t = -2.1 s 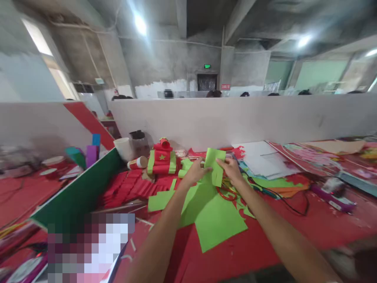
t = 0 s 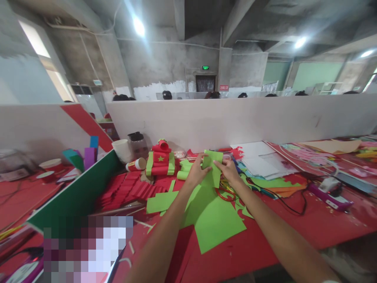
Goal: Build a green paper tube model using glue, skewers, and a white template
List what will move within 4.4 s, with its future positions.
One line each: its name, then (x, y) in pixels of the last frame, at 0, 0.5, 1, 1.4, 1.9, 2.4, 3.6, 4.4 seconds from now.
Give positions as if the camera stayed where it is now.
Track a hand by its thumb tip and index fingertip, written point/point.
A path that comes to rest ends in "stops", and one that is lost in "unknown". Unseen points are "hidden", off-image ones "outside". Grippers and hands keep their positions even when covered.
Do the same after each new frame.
green paper tube model: (213, 167) (213, 166) (212, 168) (210, 168) (198, 163) (193, 161) stops
blue hot glue gun: (232, 160) (232, 160) (232, 160) (232, 160) (232, 160) (231, 163) (240, 152) (243, 152)
left hand: (212, 168)/(209, 156) (216, 169)/(214, 165) (212, 168)/(211, 166) (212, 166)/(214, 163) (201, 160)/(200, 159) (196, 159)/(194, 156) (198, 156)/(197, 154) (197, 155)/(196, 154)
right hand: (214, 163)/(213, 163) (214, 162)/(213, 162) (214, 163)/(213, 163) (213, 164)/(214, 165) (222, 162)/(222, 160) (234, 169)/(238, 170) (231, 159)/(233, 159) (231, 155)/(237, 157)

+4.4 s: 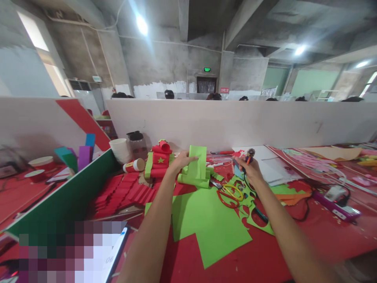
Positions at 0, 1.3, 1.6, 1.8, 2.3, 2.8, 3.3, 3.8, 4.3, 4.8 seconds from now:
green paper tube model: (197, 162) (197, 162) (198, 162) (199, 163) (202, 163) (204, 163) (208, 164) (209, 165) (209, 165) (205, 163)
blue hot glue gun: (249, 156) (243, 155) (236, 153) (232, 153) (231, 154) (234, 156) (232, 160) (233, 160) (232, 160) (228, 164)
left hand: (200, 158)/(198, 156) (200, 158)/(198, 156) (201, 159)/(199, 156) (202, 159)/(200, 156) (205, 160)/(203, 156) (207, 160)/(206, 158) (211, 162)/(210, 160) (214, 165)/(212, 162) (213, 164)/(211, 162) (210, 160)/(208, 158)
right hand: (235, 159)/(241, 161) (234, 159)/(236, 161) (231, 163)/(230, 160) (229, 165)/(228, 161) (227, 166)/(227, 165) (230, 161)/(230, 166) (227, 163)/(228, 168) (228, 162)/(228, 165) (227, 163)/(227, 164) (223, 166)/(223, 170)

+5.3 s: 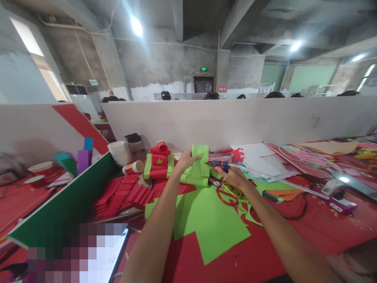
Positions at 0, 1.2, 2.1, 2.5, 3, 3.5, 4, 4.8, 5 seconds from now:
left hand: (204, 157)/(202, 155) (200, 156)/(199, 155) (197, 156)/(195, 153) (197, 155)/(194, 153) (198, 156)/(197, 155) (197, 156)/(196, 155) (200, 157)/(198, 155) (206, 160)/(203, 158) (206, 161)/(204, 159)
right hand: (217, 168)/(218, 172) (215, 170)/(218, 174) (214, 175)/(221, 181) (215, 173)/(219, 177) (216, 170)/(219, 174) (216, 172)/(219, 175) (217, 170)/(220, 172) (220, 166)/(223, 170) (221, 165)/(223, 170)

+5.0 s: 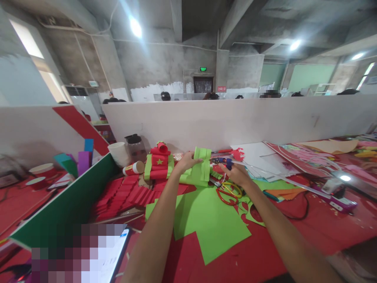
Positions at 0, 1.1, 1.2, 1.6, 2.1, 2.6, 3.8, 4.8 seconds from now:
right hand: (221, 164)/(223, 170) (224, 161)/(226, 161) (223, 162)/(225, 163) (223, 162)/(225, 161) (222, 163)/(224, 162) (221, 163)/(223, 164) (219, 166)/(222, 171) (220, 165)/(220, 165)

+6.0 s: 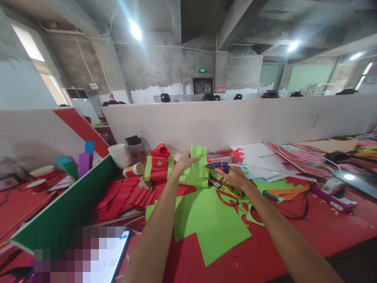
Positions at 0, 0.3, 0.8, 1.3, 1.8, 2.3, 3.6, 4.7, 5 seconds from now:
green paper tube model: (199, 162) (198, 161) (197, 161) (196, 160) (196, 160) (199, 163) (201, 162) (220, 170) (222, 171)
blue hot glue gun: (222, 166) (222, 166) (221, 167) (221, 166) (221, 167) (223, 165) (237, 164) hidden hidden
left hand: (202, 158)/(200, 156) (200, 157)/(198, 155) (198, 156)/(197, 154) (198, 156)/(197, 154) (197, 156)/(196, 154) (202, 159)/(200, 157) (204, 158)/(201, 155) (224, 167)/(223, 162) (226, 168)/(225, 163)
right hand: (216, 170)/(219, 173) (217, 169)/(220, 173) (216, 171)/(221, 175) (217, 169)/(219, 170) (217, 171)/(219, 173) (219, 168)/(220, 169) (236, 171)/(243, 172) (222, 161)/(221, 159) (223, 160)/(223, 160)

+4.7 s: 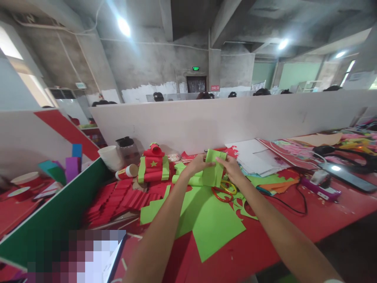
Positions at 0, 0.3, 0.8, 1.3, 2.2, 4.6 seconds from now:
green paper tube model: (214, 167) (216, 169) (219, 166) (220, 164) (212, 158) (219, 157)
right hand: (216, 159)/(215, 156) (217, 158)/(217, 157) (221, 155)/(222, 155) (222, 155)/(223, 155) (219, 159)/(218, 158) (223, 159)/(223, 158)

